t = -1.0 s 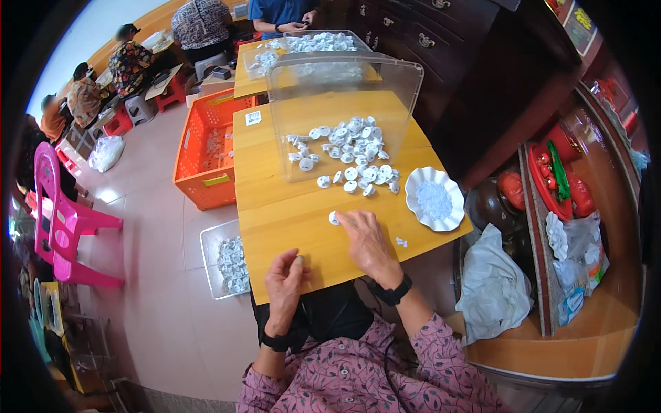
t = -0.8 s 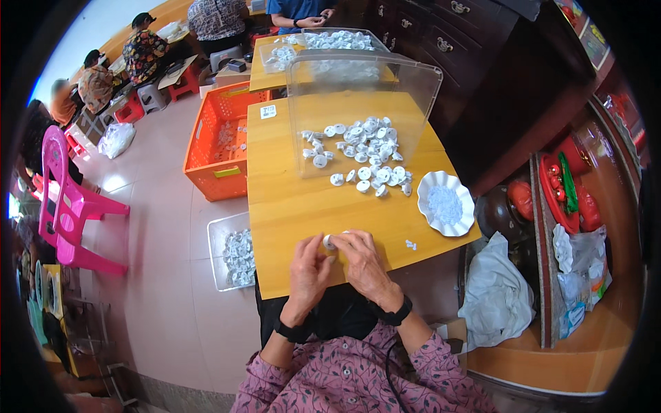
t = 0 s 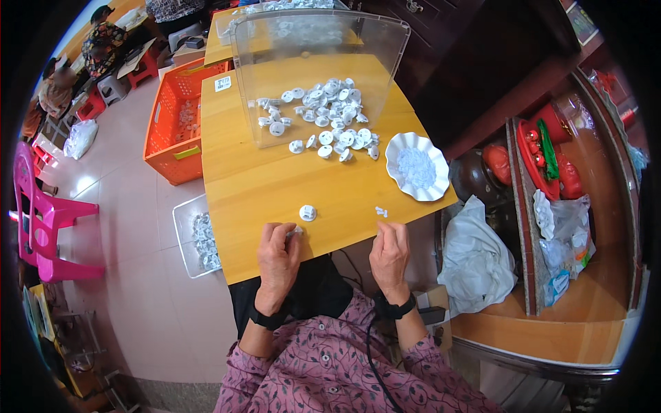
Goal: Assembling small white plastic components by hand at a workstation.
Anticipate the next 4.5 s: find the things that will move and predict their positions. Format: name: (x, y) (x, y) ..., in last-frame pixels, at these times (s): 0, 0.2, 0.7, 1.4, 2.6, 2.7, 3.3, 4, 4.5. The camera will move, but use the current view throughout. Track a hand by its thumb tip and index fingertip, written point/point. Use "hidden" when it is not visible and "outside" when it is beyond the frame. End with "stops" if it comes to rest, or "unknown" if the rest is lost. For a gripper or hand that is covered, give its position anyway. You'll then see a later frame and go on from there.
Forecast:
round white plastic cap: (296, 230) (297, 230) (303, 233) (299, 234) (311, 247) stops
tiny translucent plastic pin: (380, 213) (379, 210) hidden hidden (318, 251) (318, 251) (319, 251) hidden hidden
left hand: (296, 234)/(293, 227) (295, 234)/(292, 226) (302, 237)/(298, 231) (299, 239)/(296, 226) (297, 248)/(307, 233) (298, 249)/(307, 234) (302, 254)/(311, 236) (307, 259)/(312, 237) (305, 258)/(311, 237)
right hand: (381, 232)/(380, 222) (383, 226)/(381, 211) (354, 251)/(350, 235) (347, 252)/(345, 238) (325, 252)/(326, 249) stops

